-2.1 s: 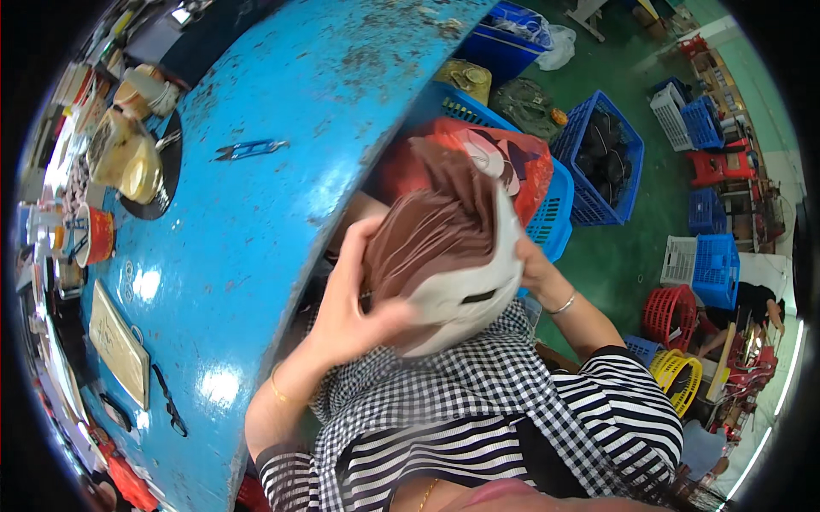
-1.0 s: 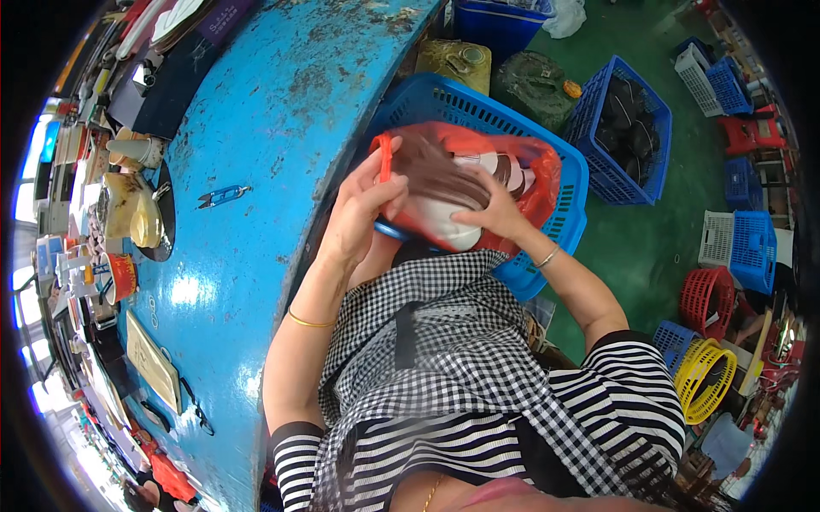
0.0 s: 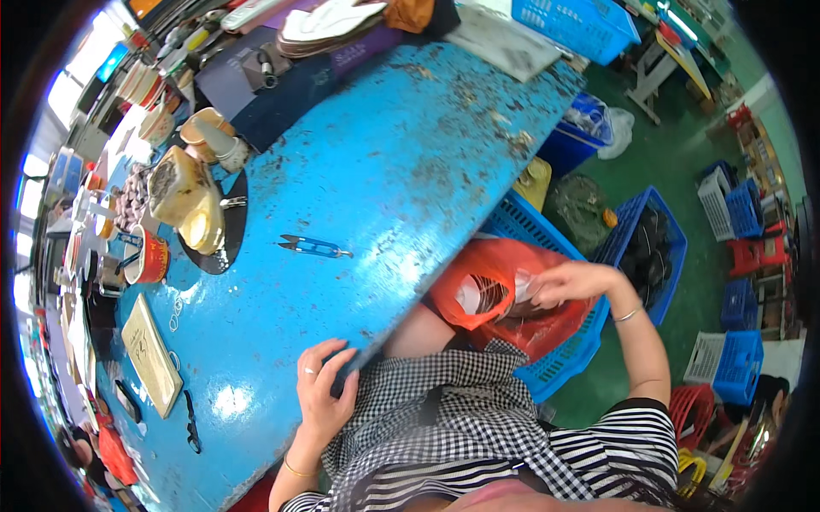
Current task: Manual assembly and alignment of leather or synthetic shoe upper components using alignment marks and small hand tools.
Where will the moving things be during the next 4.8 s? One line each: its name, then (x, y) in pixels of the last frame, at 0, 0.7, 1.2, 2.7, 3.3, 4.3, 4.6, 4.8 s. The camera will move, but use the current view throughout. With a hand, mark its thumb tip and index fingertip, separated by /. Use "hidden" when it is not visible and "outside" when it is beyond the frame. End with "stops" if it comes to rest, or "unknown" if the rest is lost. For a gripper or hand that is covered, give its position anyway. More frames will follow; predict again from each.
red plastic bag: (510, 301) (498, 318) stops
stack of brown and white shoe uppers: (329, 26) (335, 22) (391, 124) (277, 381) (282, 372) stops
short black tape strip: (191, 421) (191, 421) (191, 421) (193, 429) (254, 421) (266, 398) (248, 384) (258, 376)
left hand: (352, 373)/(349, 352) (371, 365)/(370, 352) (354, 375)/(344, 359) (195, 402)/(191, 404) (259, 448)/(270, 447) (275, 404)/(274, 395) (258, 391)/(255, 386) (262, 381)/(258, 376)
right hand: (542, 301)/(534, 297) (349, 18)/(359, 27) (438, 105)/(422, 99) (250, 367)/(230, 356) (258, 384)/(262, 388) (305, 391)/(283, 394) (284, 330)/(268, 321) (319, 244)/(317, 217)

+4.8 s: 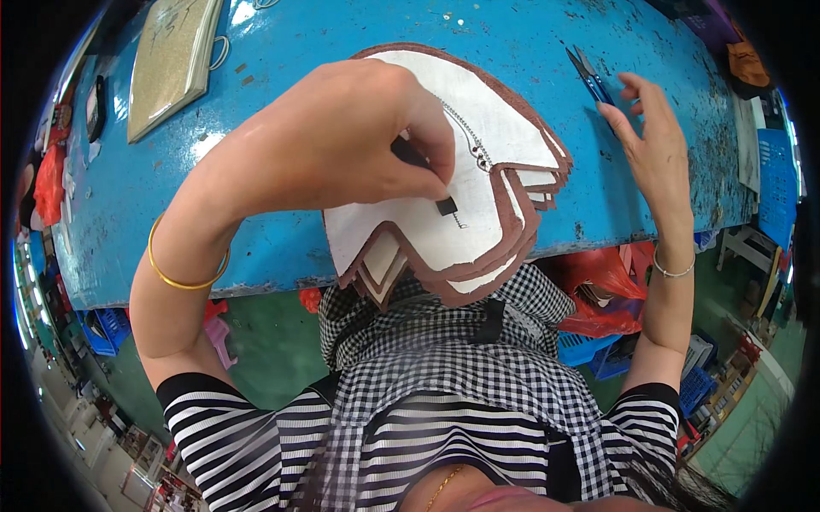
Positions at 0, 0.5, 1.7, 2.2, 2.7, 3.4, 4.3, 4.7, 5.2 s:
short black tape strip: (420, 164) (415, 161) (349, 123) (308, 139) (319, 172) (299, 172) (424, 178) (406, 157) (371, 137)
blue thread snips: (592, 79) (579, 162) (480, 126) (475, 144) (449, 144) (408, 229) (639, 152) (497, 188) (463, 122)
brown shoe upper with white lining: (438, 166) (438, 166) (438, 166) (438, 166) (438, 166) (423, 166) (588, 145) stops
left hand: (417, 174)/(422, 163) (419, 184)/(413, 163) (391, 138)/(378, 126) (361, 131)/(360, 114) (372, 145)/(372, 123) (363, 122)/(374, 107) (425, 165)/(415, 153) (404, 137)/(389, 121) (401, 133)/(391, 121)
right hand: (606, 103)/(624, 84) (556, 173)/(550, 151) (468, 145)/(494, 116) (470, 165)/(471, 127) (431, 171)/(455, 126) (447, 221)/(424, 190) (620, 154)/(618, 141) (508, 208)/(497, 187) (450, 137)/(469, 103)

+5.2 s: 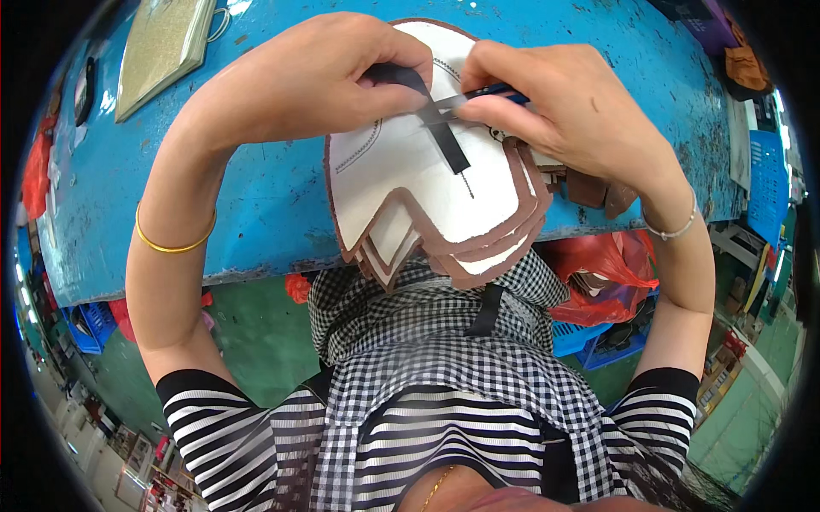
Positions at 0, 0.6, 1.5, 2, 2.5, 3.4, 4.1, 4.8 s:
short black tape strip: (410, 87) (248, 99) (427, 125) (426, 105) (398, 80) (452, 186) (430, 165) (400, 114)
blue thread snips: (477, 99) (389, 172) (498, 158) (481, 126) (507, 109) (709, 172) (500, 208) (479, 140)
brown shoe upper with white lining: (433, 143) (446, 124) (628, 122) (628, 122) (628, 122) hidden hidden hidden
left hand: (415, 104)/(403, 93) outside (431, 135)/(408, 123) (431, 125)/(413, 110) (400, 101)/(396, 90) (447, 190)/(441, 178) (423, 166)/(399, 150) (423, 149)/(410, 130)
right hand: (466, 111)/(483, 81) (444, 172)/(429, 133) (517, 160)/(509, 136) (497, 133)/(490, 108) (495, 138)/(500, 98) (703, 165)/(692, 147) (525, 199)/(530, 187) (470, 159)/(493, 129)

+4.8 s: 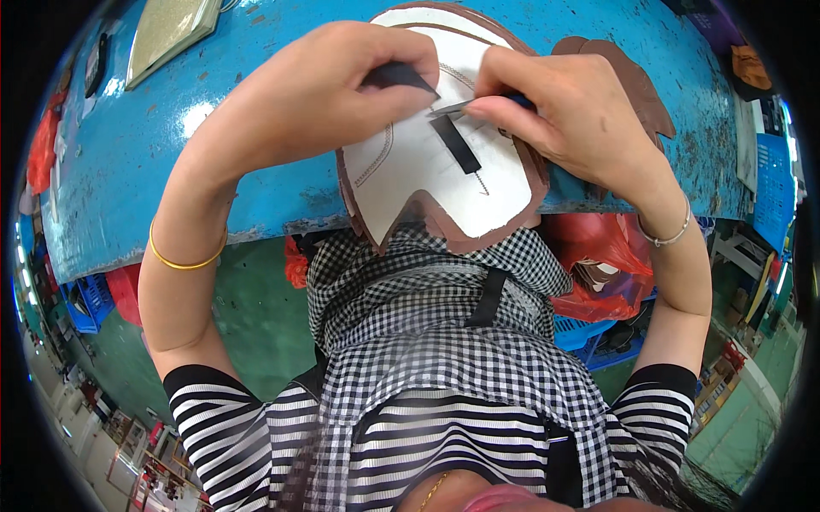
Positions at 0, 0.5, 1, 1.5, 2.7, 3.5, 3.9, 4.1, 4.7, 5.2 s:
short black tape strip: (400, 77) outside (425, 96) (439, 111) (408, 44) (435, 90) (439, 126) stops
blue thread snips: (480, 105) (427, 161) (701, 152) (591, 121) (500, 86) (665, 141) (704, 166) (654, 148) (517, 148) (484, 165)
brown shoe upper with white lining: (442, 138) (450, 114) (607, 116) (607, 116) (607, 116) hidden hidden hidden hidden hidden
brown shoe upper with white lining: hidden hidden (441, 121) (441, 121) (441, 121) (636, 113) (610, 85) stops
left hand: (422, 111)/(410, 93) (336, 15)/(352, 4) (441, 128)/(429, 113) (444, 138)/(440, 124) (422, 78)/(410, 70) (426, 88)/(424, 82) (452, 144)/(438, 132) (450, 140)/(438, 128) (434, 135)/(432, 124) (439, 136)/(437, 123)
right hand: (471, 122)/(495, 96) (456, 164)/(454, 134) (706, 146)/(699, 134) (575, 128)/(575, 116) (486, 96)/(508, 79) (652, 151)/(659, 103) (696, 167)/(687, 148) (633, 153)/(632, 133) (523, 157)/(522, 136) (502, 159)/(496, 140)

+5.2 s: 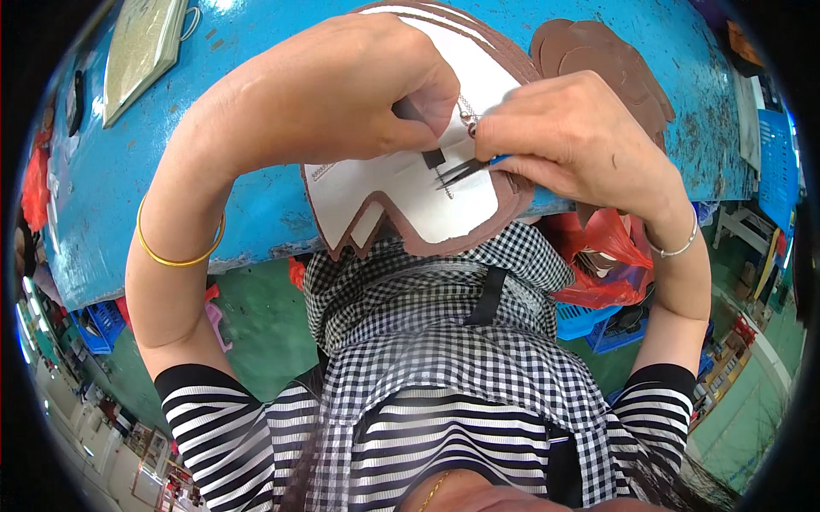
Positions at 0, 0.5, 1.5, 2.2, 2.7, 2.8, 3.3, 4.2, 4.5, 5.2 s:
blue thread snips: (471, 168) (460, 140) (444, 83) (474, 88) (454, 87) (502, 67) (366, 175) (574, 98) (616, 90) (619, 127)
brown shoe upper with white lining: (418, 136) (418, 136) (418, 136) (418, 136) (418, 136) (418, 136) (404, 102) (619, 111) (594, 100) (594, 100)
left hand: (420, 139)/(416, 125) (405, 115)/(381, 110) (403, 77)/(385, 86) (385, 50)/(378, 64) (376, 55)/(375, 66) (370, 45)/(370, 56) (354, 43)/(350, 44) (298, 24)/(282, 25) (260, 35)/(247, 37) (326, 274)/(311, 257)
right hand: (492, 159)/(482, 140) (491, 142)/(486, 124) (441, 96)/(461, 71) (466, 103)/(484, 71) (452, 95)/(465, 67) (477, 95)/(482, 64) (419, 157)/(417, 137) (689, 125)/(676, 104) (612, 102)/(607, 93) (573, 113)/(557, 98)

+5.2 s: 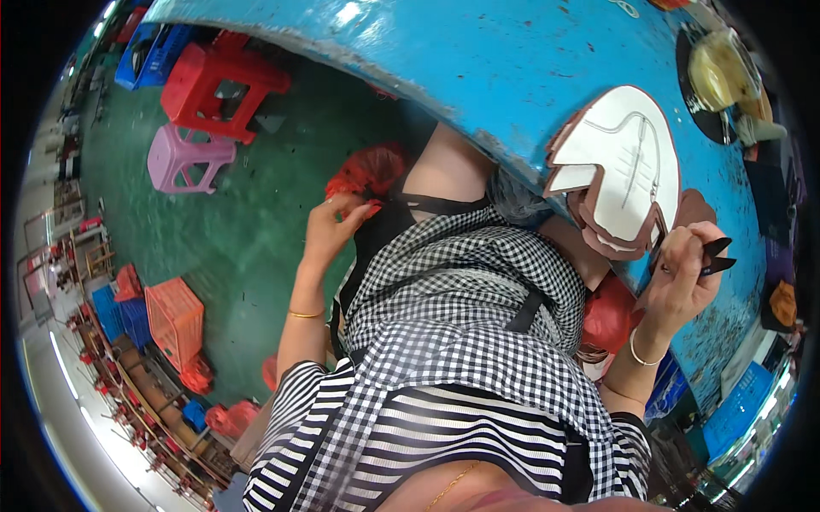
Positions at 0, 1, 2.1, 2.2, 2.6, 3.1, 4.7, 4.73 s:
blue thread snips: (707, 260) (587, 265) (621, 273) (619, 268) (582, 239) (564, 297) (618, 311) (618, 309)
long black tape strip: hidden (392, 175) (309, 159) (314, 158) (318, 202) (492, 279) (583, 301) (581, 301)
left hand: (365, 216)/(362, 192) (93, 128)/(114, 131) (87, 128)/(92, 126) (89, 146)/(90, 144) (227, 107)/(238, 79) (420, 278)/(471, 300) (580, 303)/(601, 291) (577, 301)/(597, 290)
right hand: (691, 238)/(689, 226) (553, 272)/(555, 256) (606, 282)/(619, 274) (601, 276)/(610, 268) (543, 243)/(508, 225) (530, 298)/(515, 286) (594, 306)/(593, 306) (591, 305)/(591, 305)

